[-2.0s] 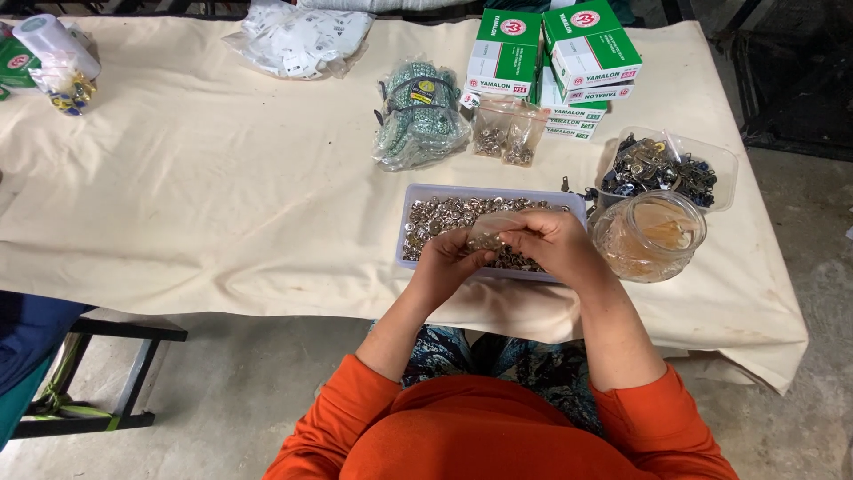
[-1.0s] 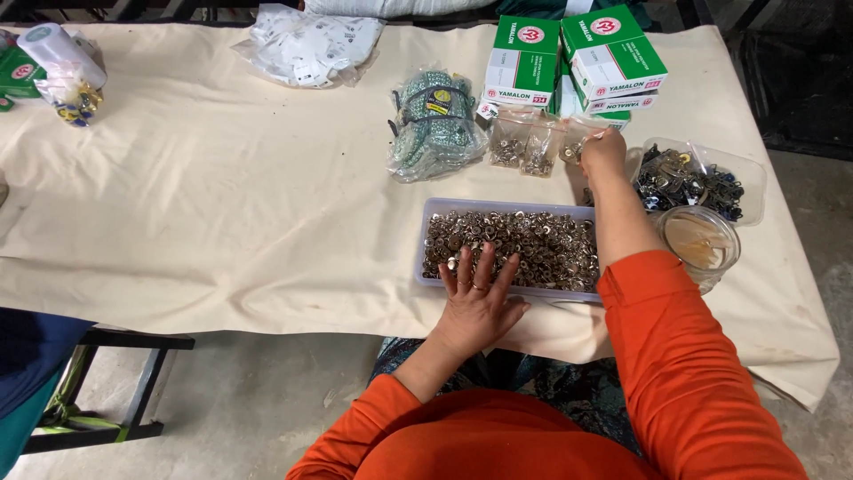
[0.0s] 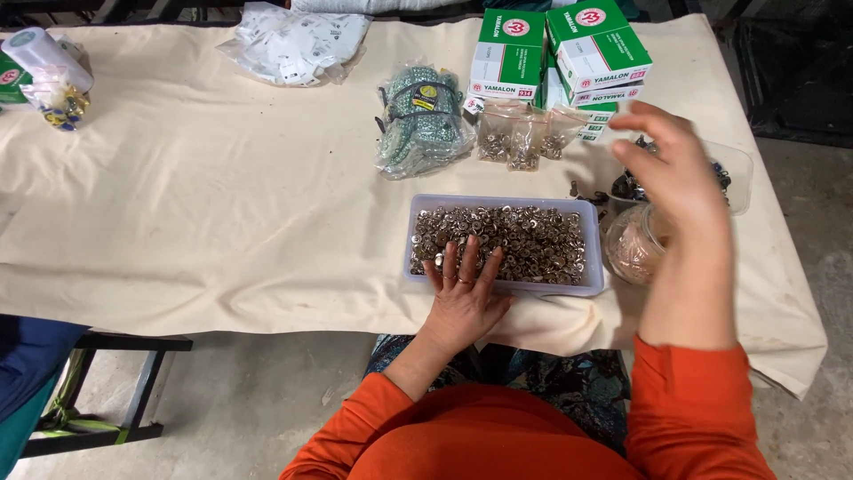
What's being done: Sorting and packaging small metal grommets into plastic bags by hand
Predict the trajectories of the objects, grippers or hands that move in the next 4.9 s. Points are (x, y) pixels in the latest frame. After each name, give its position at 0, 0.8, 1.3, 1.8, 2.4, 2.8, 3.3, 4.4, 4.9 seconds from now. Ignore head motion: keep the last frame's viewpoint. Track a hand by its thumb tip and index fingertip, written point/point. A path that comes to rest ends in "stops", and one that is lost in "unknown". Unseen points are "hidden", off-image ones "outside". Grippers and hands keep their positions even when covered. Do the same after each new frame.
small clear plastic zip bag: hidden (695, 207) (551, 225) (524, 234) (511, 238) (502, 257) (508, 283) (516, 323) (515, 345)
left hand: (511, 297)/(499, 252) (512, 291)/(496, 247) (557, 299)/(527, 231) (499, 249)/(493, 264) (509, 266)/(502, 268) (487, 258)/(482, 260) (513, 311)/(517, 243) (527, 349)/(536, 327) (525, 363)/(554, 341)
right hand: (615, 147)/(611, 125) (720, 199)/(718, 197) (587, 224)/(561, 231) (573, 235)/(579, 212) (515, 257)/(513, 254) (515, 271)/(504, 266) (522, 290)/(511, 283) (515, 347)/(522, 336) (526, 369)/(514, 359)

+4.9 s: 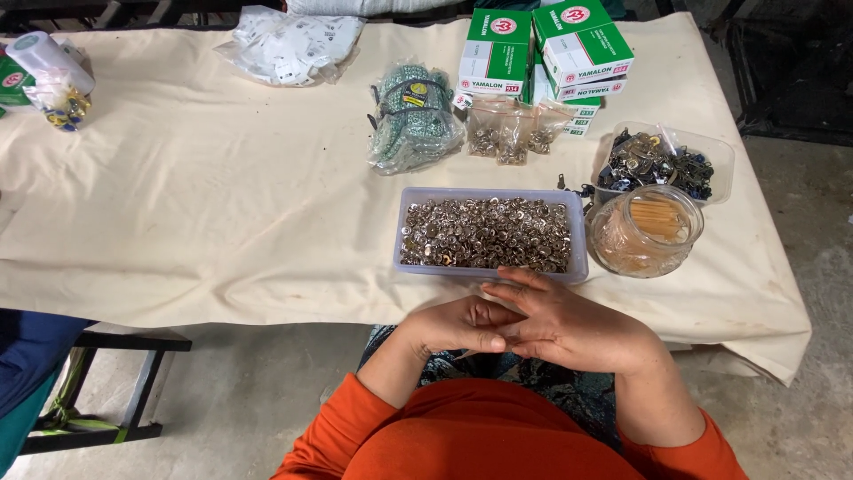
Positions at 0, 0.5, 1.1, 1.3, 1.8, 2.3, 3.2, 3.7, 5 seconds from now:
small clear plastic zip bag: (498, 328) (498, 330) (503, 320) (477, 272) (457, 217) (464, 221) stops
left hand: (508, 345)/(537, 325) (510, 337)/(532, 319) (510, 346)/(531, 306) (490, 299)/(496, 241) (475, 227)/(457, 190) (482, 235)/(467, 195) (484, 233)/(469, 193) stops
right hand: (508, 351)/(498, 343) (519, 333)/(516, 333) (478, 239)/(449, 225) (483, 254)/(469, 245) (502, 220)/(497, 211) (511, 209)/(506, 198) (491, 199)/(489, 185) (484, 201)/(480, 187) (478, 202)/(474, 196)

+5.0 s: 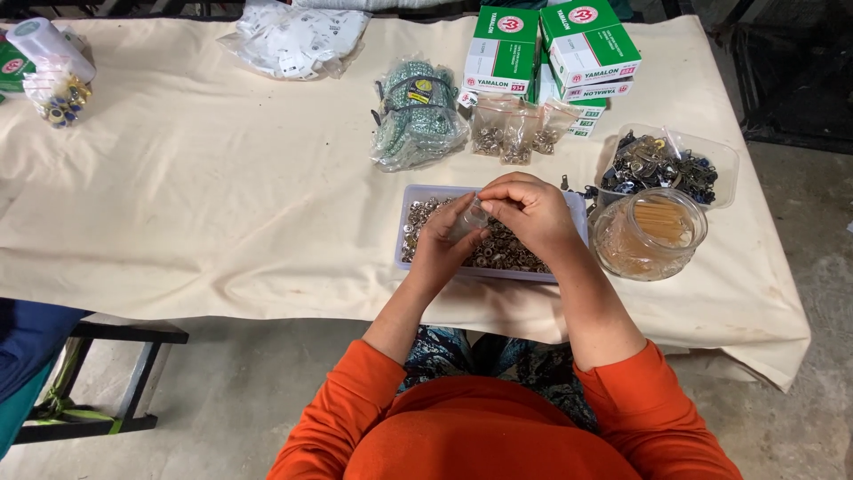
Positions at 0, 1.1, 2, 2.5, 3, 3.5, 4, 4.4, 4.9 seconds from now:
right hand: (484, 202)/(479, 196) (514, 226)/(507, 218) (498, 203)/(487, 192) (493, 205)/(480, 194) (491, 206)/(480, 203) (483, 210)/(474, 213) (507, 247)/(504, 226) (510, 213)/(504, 209) (497, 202)/(488, 193)

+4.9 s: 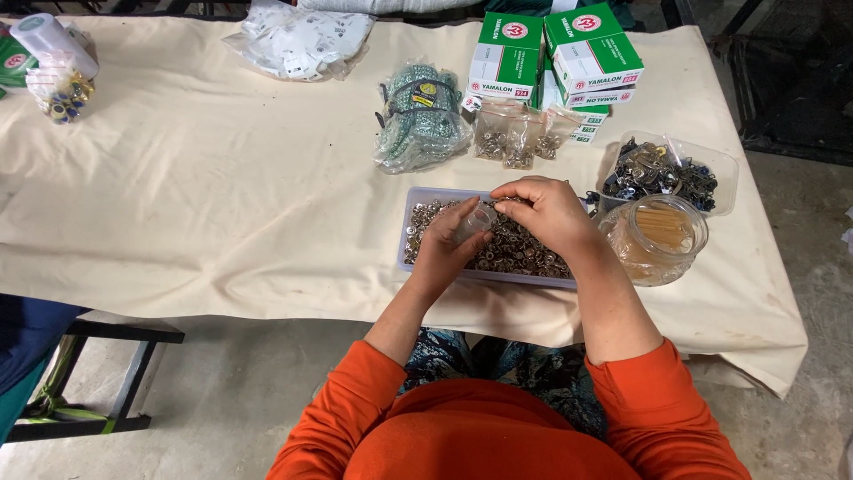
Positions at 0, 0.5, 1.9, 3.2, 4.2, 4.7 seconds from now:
right hand: (501, 206)/(492, 197) (491, 210)/(482, 193) (488, 211)/(482, 208) (507, 246)/(498, 232) (492, 216)/(480, 202) (490, 213)/(484, 201)

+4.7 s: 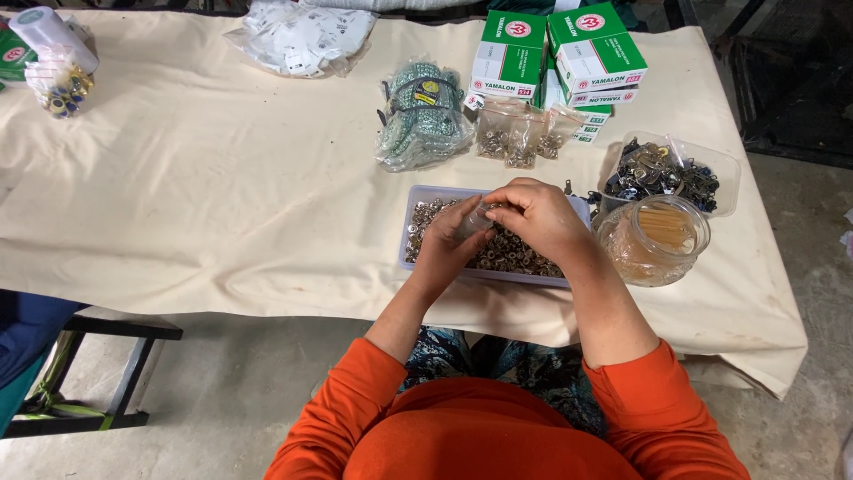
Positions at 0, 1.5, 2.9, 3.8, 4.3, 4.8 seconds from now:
right hand: (492, 212)/(486, 200) (522, 259)/(527, 239) (500, 201)/(496, 191) (495, 206)/(488, 193) stops

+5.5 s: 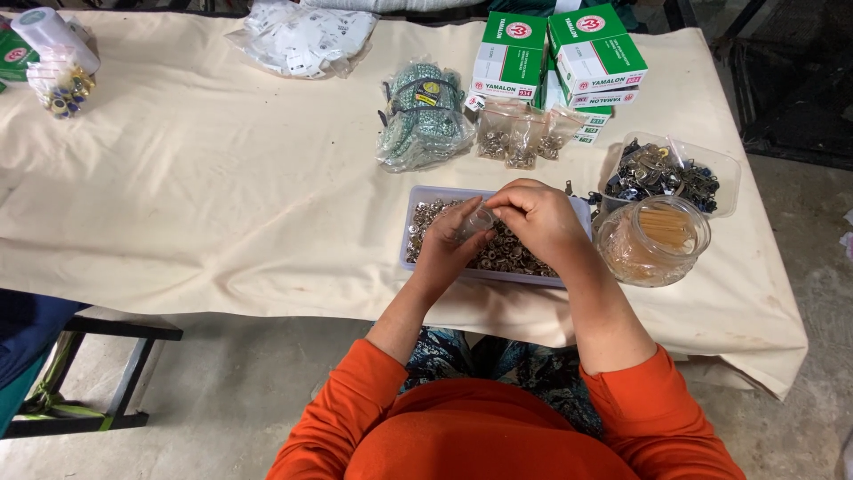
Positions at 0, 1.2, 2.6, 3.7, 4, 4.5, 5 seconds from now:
left hand: (494, 233)/(482, 195) (493, 234)/(483, 195) (496, 235)/(484, 197) (494, 236)/(484, 196) (494, 236)/(484, 197) (494, 235)/(483, 196) (492, 237)/(461, 176)
right hand: (499, 209)/(489, 208) (524, 211)/(514, 198) (496, 207)/(488, 202) (513, 213)/(510, 209) (500, 210)/(494, 206) (497, 207)/(488, 203) (484, 234)/(486, 218)

